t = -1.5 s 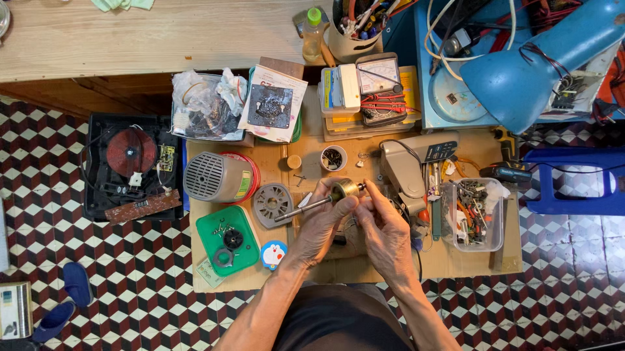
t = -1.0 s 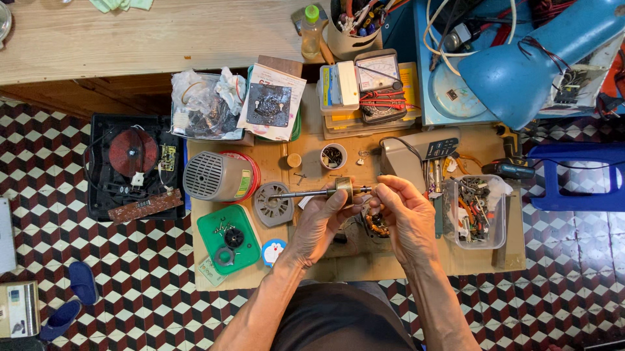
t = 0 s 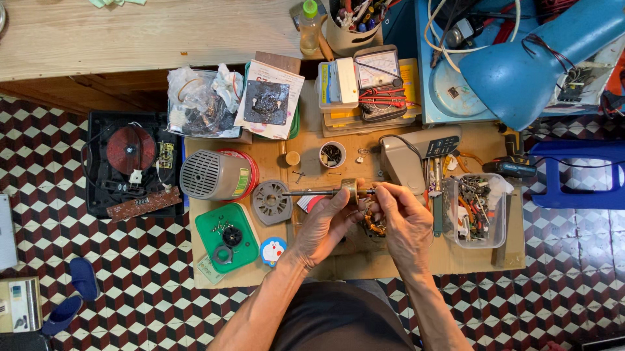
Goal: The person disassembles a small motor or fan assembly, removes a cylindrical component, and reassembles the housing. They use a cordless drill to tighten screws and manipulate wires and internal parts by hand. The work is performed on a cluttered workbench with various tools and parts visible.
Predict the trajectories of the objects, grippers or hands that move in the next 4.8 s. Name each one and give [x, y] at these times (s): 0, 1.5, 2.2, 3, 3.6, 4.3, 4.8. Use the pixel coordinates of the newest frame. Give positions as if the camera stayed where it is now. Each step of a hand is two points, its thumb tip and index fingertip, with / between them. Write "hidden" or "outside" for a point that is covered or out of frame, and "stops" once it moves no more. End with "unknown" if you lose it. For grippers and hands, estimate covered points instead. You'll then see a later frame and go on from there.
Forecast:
brass-coloured motor rotor with steel shaft: [348, 191] [379, 190] [386, 187] [386, 192] [391, 220] [434, 240] [448, 222]
left hand: [340, 190]/[361, 188] [384, 203]/[387, 173] [389, 197]/[394, 173] [388, 203]/[395, 180] [388, 231]/[400, 209] [444, 254]/[440, 223] [463, 240]/[441, 210]
right hand: [381, 194]/[376, 186] [409, 202]/[406, 188] [414, 202]/[411, 188] [409, 207]/[407, 199] [419, 244]/[423, 231] [456, 252]/[451, 240] [473, 231]/[458, 213]

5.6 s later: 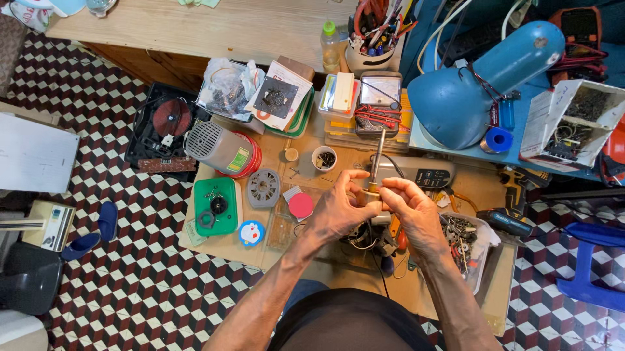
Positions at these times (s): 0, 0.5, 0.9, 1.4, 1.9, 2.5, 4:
brass-coloured motor rotor with steel shaft: [372, 194] [367, 200] [373, 202] [375, 205] [379, 206] [375, 207] [381, 192]
left hand: [376, 208]/[362, 178] [374, 211]/[365, 184] [379, 219]/[372, 187] [377, 214]/[376, 194] [384, 219]/[380, 194] [367, 210]/[380, 196] [363, 182]/[388, 191]
right hand: [386, 192]/[382, 184] [388, 200]/[379, 193] [392, 201]/[383, 193] [398, 205]/[387, 196] [401, 203]/[390, 197] [397, 205]/[389, 199] [400, 194]/[394, 187]

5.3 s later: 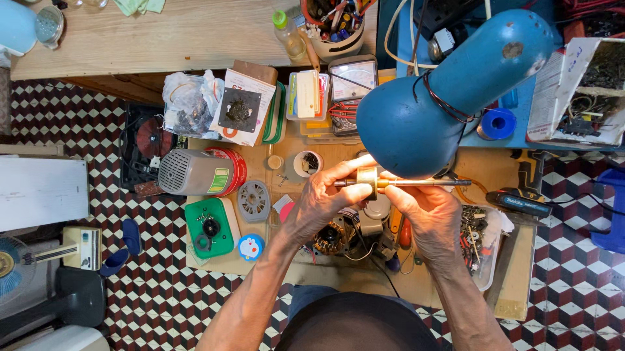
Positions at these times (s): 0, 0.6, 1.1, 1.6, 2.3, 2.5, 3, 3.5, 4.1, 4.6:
brass-coloured motor rotor with steel shaft: [368, 182] [363, 185] [363, 184] [366, 185] [358, 189] [357, 189] [354, 196] [354, 203] [356, 209] [345, 216]
left hand: [364, 190]/[375, 159] [360, 195]/[372, 160] [360, 195]/[372, 161] [365, 196]/[369, 160] [359, 202]/[354, 170] [356, 203]/[352, 170] [354, 209]/[354, 177] [354, 222]/[356, 184] [357, 230]/[357, 189] [339, 228]/[347, 200]
right hand: [392, 193]/[391, 177] [392, 195]/[390, 179] [391, 194]/[388, 177] [395, 194]/[388, 178] [386, 189]/[375, 177] [386, 189]/[374, 176] [391, 191]/[385, 181] [389, 198]/[380, 186] [386, 205]/[377, 192] [380, 211]/[370, 199]

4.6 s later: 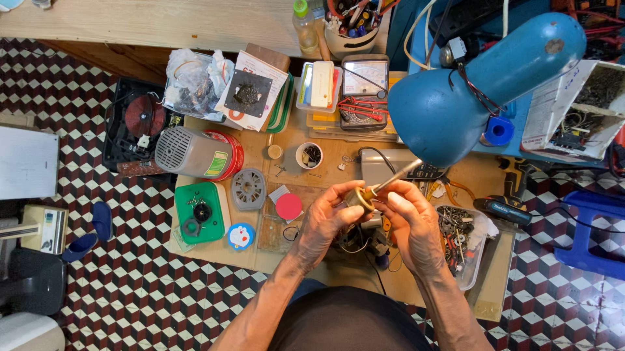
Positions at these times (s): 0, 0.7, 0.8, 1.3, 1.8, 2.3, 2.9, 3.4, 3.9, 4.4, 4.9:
brass-coloured motor rotor with steel shaft: [360, 200] [345, 210] [346, 211] [349, 217] [348, 221] [348, 229] [348, 267] [340, 286] [322, 255] [320, 248] [310, 238]
motor stator with copper windings: [352, 235] [352, 235] [352, 235] [352, 235] [352, 235] [352, 235] [352, 235] [352, 235] [352, 235] [352, 235] [331, 226]
left hand: [357, 210]/[362, 185] [334, 222]/[342, 200] [336, 226]/[343, 202] [338, 231]/[342, 208] [341, 233]/[344, 214] [341, 240]/[340, 221] [338, 279]/[350, 266] [313, 287]/[344, 288] [274, 247]/[282, 234] [302, 260]/[294, 207] [315, 246]/[310, 206]
right hand: [395, 197]/[385, 186] [359, 238]/[364, 224] [361, 239]/[369, 224] [366, 240]/[371, 227] [365, 240]/[368, 230] [384, 251]/[389, 235] [350, 293]/[365, 257] [332, 297]/[356, 278] [312, 261]/[332, 242] [310, 253]/[329, 235] [302, 247]/[319, 227]

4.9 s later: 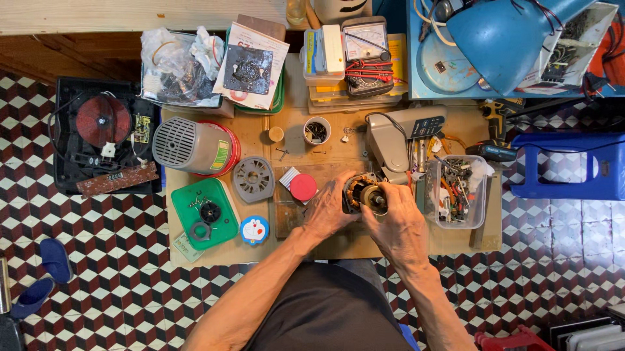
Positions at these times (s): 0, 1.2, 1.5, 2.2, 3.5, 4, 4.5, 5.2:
brass-coloured motor rotor with steel shaft: [374, 197] [379, 190] [378, 191] [382, 189] [380, 183] [384, 184] [391, 181] [385, 185]
motor stator with copper windings: [362, 192] [371, 192] [369, 192] [373, 191] [369, 185] stops
left hand: [362, 211]/[352, 172] [371, 207]/[363, 171] [370, 207]/[364, 168] [374, 208]/[368, 168] [382, 205]/[374, 162] [379, 181]/[373, 169] stops
right hand: [366, 208]/[382, 183] [373, 202]/[384, 175] [367, 201]/[386, 182] [378, 198]/[391, 181] [397, 187]/[386, 191] [399, 188]/[388, 192] [404, 187]/[394, 191] [395, 191]/[388, 192]

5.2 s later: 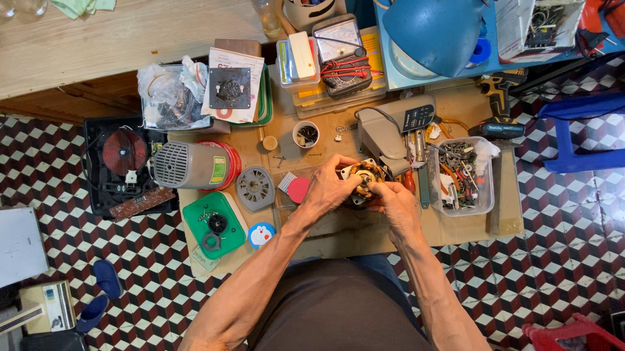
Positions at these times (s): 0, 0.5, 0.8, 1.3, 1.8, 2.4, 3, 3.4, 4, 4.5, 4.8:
brass-coloured motor rotor with steel shaft: [364, 180] [365, 183] [375, 181] [361, 185] [350, 191] [345, 192] [348, 190] [349, 191] [348, 187] stops
motor stator with copper windings: [363, 181] [364, 184] [373, 182] [360, 185] [350, 190] [345, 192] [349, 190] stops
small black capacitor with wires: hidden hidden hidden hidden [328, 207] [338, 219] stops
left hand: [358, 176]/[353, 163] [334, 178]/[349, 166] [324, 179]/[330, 165] [323, 205]/[324, 189] [317, 217]/[319, 194] [299, 215]/[292, 193] [339, 188]/[335, 169] [338, 187]/[336, 168] [327, 191]/[328, 166] stops
right hand: [374, 186]/[371, 187] [374, 189]/[372, 190] [382, 186]/[380, 186] [365, 191]/[366, 192] [356, 196]/[360, 190] [349, 197]/[352, 194] [354, 196]/[361, 193] [356, 195]/[362, 194] [360, 191]/[365, 188] [382, 188]/[375, 186] [392, 185]/[384, 184]

